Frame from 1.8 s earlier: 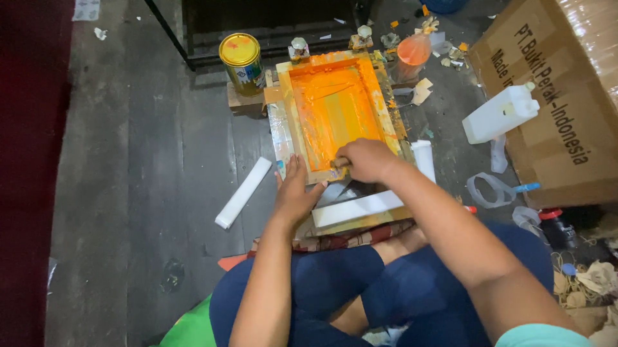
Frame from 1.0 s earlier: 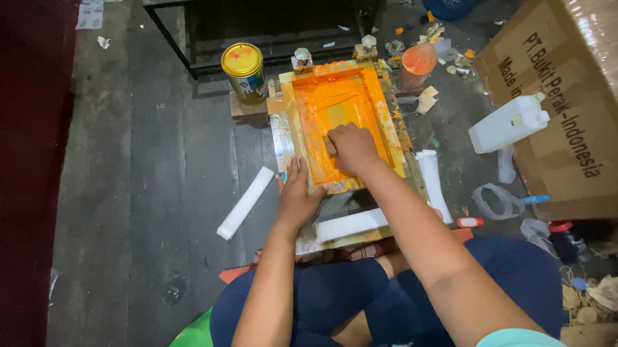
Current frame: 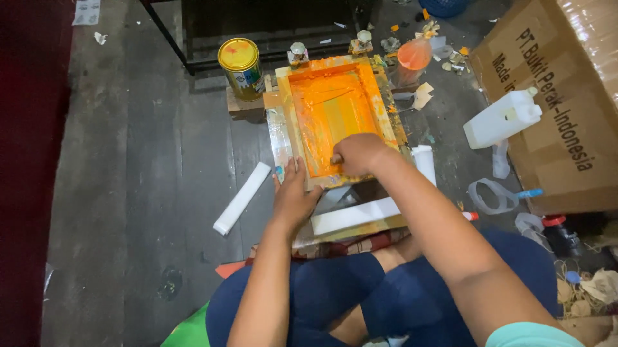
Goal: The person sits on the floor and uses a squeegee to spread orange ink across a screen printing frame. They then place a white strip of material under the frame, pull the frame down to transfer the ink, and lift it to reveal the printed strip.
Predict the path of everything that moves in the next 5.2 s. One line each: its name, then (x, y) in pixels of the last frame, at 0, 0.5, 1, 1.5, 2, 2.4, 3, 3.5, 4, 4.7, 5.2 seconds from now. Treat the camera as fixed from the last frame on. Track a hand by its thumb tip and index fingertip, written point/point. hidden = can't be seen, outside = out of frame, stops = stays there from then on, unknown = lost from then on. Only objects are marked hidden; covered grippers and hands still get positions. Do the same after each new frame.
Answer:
wooden squeegee: (346, 158) (335, 128) (342, 155) (351, 174) (338, 134) (333, 138) (347, 174) (345, 157) (330, 132) (346, 176) (352, 166)
left hand: (322, 187)/(299, 158) (321, 177)/(297, 152) (324, 195)/(300, 164) (328, 206)/(303, 175) (323, 185)/(299, 157) (323, 185)/(298, 155) (327, 212)/(304, 179) (327, 203)/(302, 171) (322, 182)/(296, 154) (329, 213)/(304, 180) (327, 210)/(304, 178)
right hand: (351, 166)/(337, 161) (335, 136)/(329, 137) (345, 170)/(331, 151) (356, 182)/(338, 168) (342, 139)/(333, 136) (335, 150)/(324, 135) (354, 186)/(336, 169) (354, 164)/(335, 157) (335, 139)/(322, 134) (350, 190)/(333, 167) (359, 172)/(346, 169)

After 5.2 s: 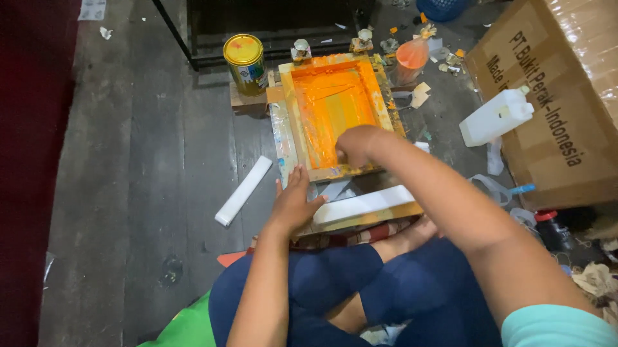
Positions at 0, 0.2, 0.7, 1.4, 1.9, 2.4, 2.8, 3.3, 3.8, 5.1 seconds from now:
wooden squeegee: (351, 157) (339, 131) (325, 126) (347, 168) (343, 139) (329, 121) (342, 153) (397, 173) (399, 151) (409, 114)
wooden printing screen with orange ink: (338, 115) (336, 114) (336, 116) (338, 115) (337, 114) (336, 114) (337, 119) (344, 115) (338, 114) (347, 96)
left hand: (327, 198)/(304, 168) (326, 181)/(301, 153) (318, 172)/(296, 148) (324, 201)/(304, 173) (322, 178)/(301, 155) (321, 170)/(298, 147) (323, 191)/(303, 163) (323, 196)/(308, 172) (310, 186)/(295, 168) (310, 166)/(297, 155)
right hand: (358, 163)/(345, 160) (339, 133)/(334, 134) (329, 137)/(316, 121) (356, 181)/(335, 158) (346, 144)/(340, 142) (332, 128)/(325, 126) (346, 165)/(335, 158) (408, 178)/(388, 168) (402, 161)/(384, 145) (398, 137)/(417, 113)

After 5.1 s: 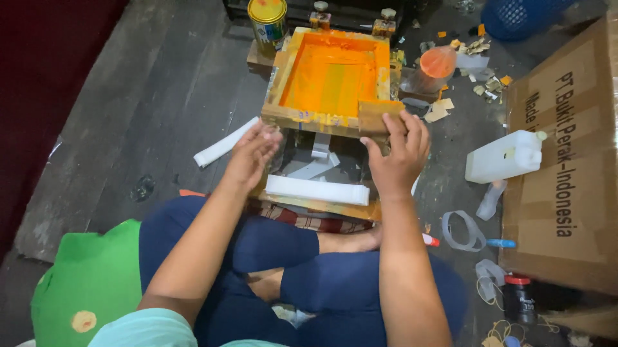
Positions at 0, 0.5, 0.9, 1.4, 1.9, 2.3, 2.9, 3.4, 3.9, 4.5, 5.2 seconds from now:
wooden squeegee: (380, 117) (380, 117) (380, 116) (379, 121) (374, 135) (368, 146) stops
wooden printing screen with orange ink: (333, 80) (332, 81) (331, 80) (333, 83) (331, 90) (330, 97) stops
translucent white strip: (322, 145) (321, 144) (322, 145) (316, 157) (308, 169) (321, 156) (335, 149) (339, 165) (312, 150) (304, 143) (282, 143)
left hand: (271, 136)/(266, 122) (317, 164)/(318, 160) (314, 164)/(317, 162) (289, 177)/(293, 174) (252, 149)/(254, 145) (269, 140)/(269, 135) (289, 153)/(291, 147) (292, 168)/(291, 159) (268, 147)/(267, 143) (260, 139)/(260, 134) (284, 157)/(282, 150)
right hand: (364, 138)/(386, 117) (364, 136)/(393, 113) (364, 137)/(391, 115) (365, 141)/(389, 119) (363, 153)/(378, 129) (361, 163)/(360, 142) (306, 160)/(310, 134) (312, 158)/(308, 168) (343, 152)/(339, 142) (354, 147)/(346, 139) (337, 165)/(335, 157)

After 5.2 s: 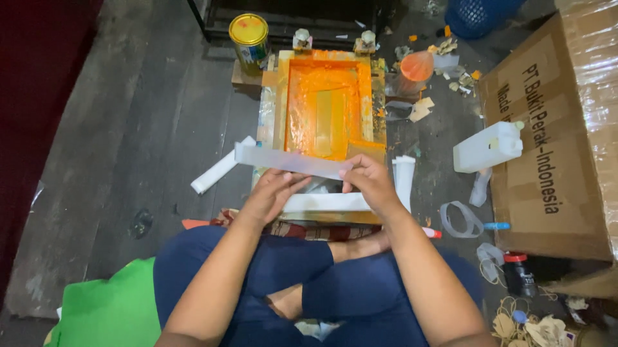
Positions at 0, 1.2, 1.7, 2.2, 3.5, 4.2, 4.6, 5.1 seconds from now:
translucent white strip: (293, 162) (307, 159) (312, 156) (319, 157) (333, 162) (354, 177) (350, 174) (321, 167)
left hand: (293, 174)/(291, 168) (271, 156)/(267, 152) (267, 157)/(266, 151) (259, 162)/(270, 150) (286, 167)/(279, 153) (311, 185)/(303, 165) (300, 177)/(292, 160) (276, 167)/(272, 155)
right hand: (343, 175)/(340, 167) (352, 170)/(355, 167) (361, 162)/(361, 158) (365, 155)/(370, 150) (352, 162)/(347, 144) (323, 180)/(320, 167) (333, 172)/(330, 162) (341, 167)/(338, 156)

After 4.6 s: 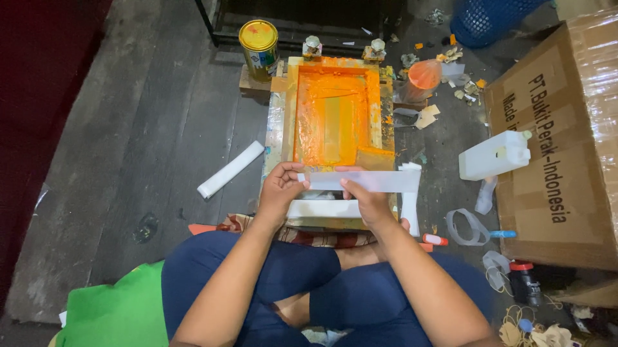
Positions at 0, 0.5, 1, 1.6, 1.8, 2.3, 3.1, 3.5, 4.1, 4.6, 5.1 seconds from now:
translucent white strip: (359, 181) (331, 174) (311, 168) (305, 166) (300, 163) (304, 181) (323, 169) (297, 184) (244, 185) (224, 170) (235, 167)
left hand: (309, 184)/(301, 166) (285, 174)/(281, 161) (265, 165)/(260, 155) (259, 160)/(256, 149) (290, 167)/(285, 157) (324, 187)/(326, 173) (278, 169)/(275, 169) (258, 189)/(252, 179) (202, 191)/(204, 179) (192, 192)/(191, 183) (209, 183)/(212, 183)
right hand: (343, 180)/(339, 169) (351, 175)/(348, 164) (352, 173)/(348, 163) (354, 172)/(350, 167) (350, 175)/(347, 169) (332, 194)/(331, 189) (372, 178)/(370, 172) (347, 193)/(346, 186) (285, 194)/(284, 181) (252, 153)/(244, 144) (251, 143)/(247, 138)

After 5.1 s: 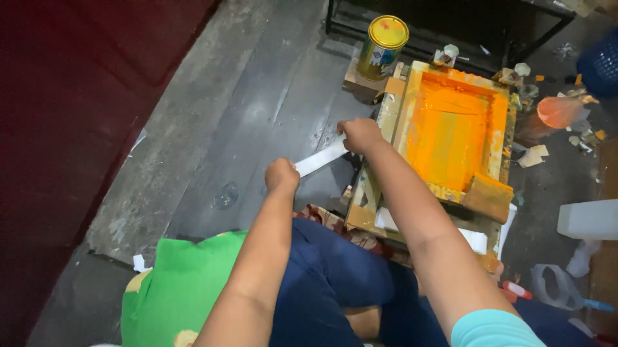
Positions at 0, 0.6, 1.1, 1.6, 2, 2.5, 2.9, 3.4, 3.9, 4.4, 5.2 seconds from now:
left hand: (292, 168)/(293, 169) (295, 169)/(292, 168) (301, 171)/(291, 162) (305, 157)/(281, 146) (322, 156)/(306, 137) (400, 240)/(407, 204) (400, 238)/(410, 200) (398, 251)/(411, 216) (390, 230)/(397, 212) (389, 231)/(395, 213) (396, 234)/(405, 214)
right hand: (346, 140)/(342, 134) (350, 138)/(349, 135) (337, 135)/(342, 126) (373, 202)/(367, 166) (477, 253)/(490, 220) (475, 251)/(483, 220) (496, 249)/(530, 216) (452, 262)/(456, 229) (464, 257)/(466, 234) (468, 259)/(469, 236) (468, 258)/(469, 238)

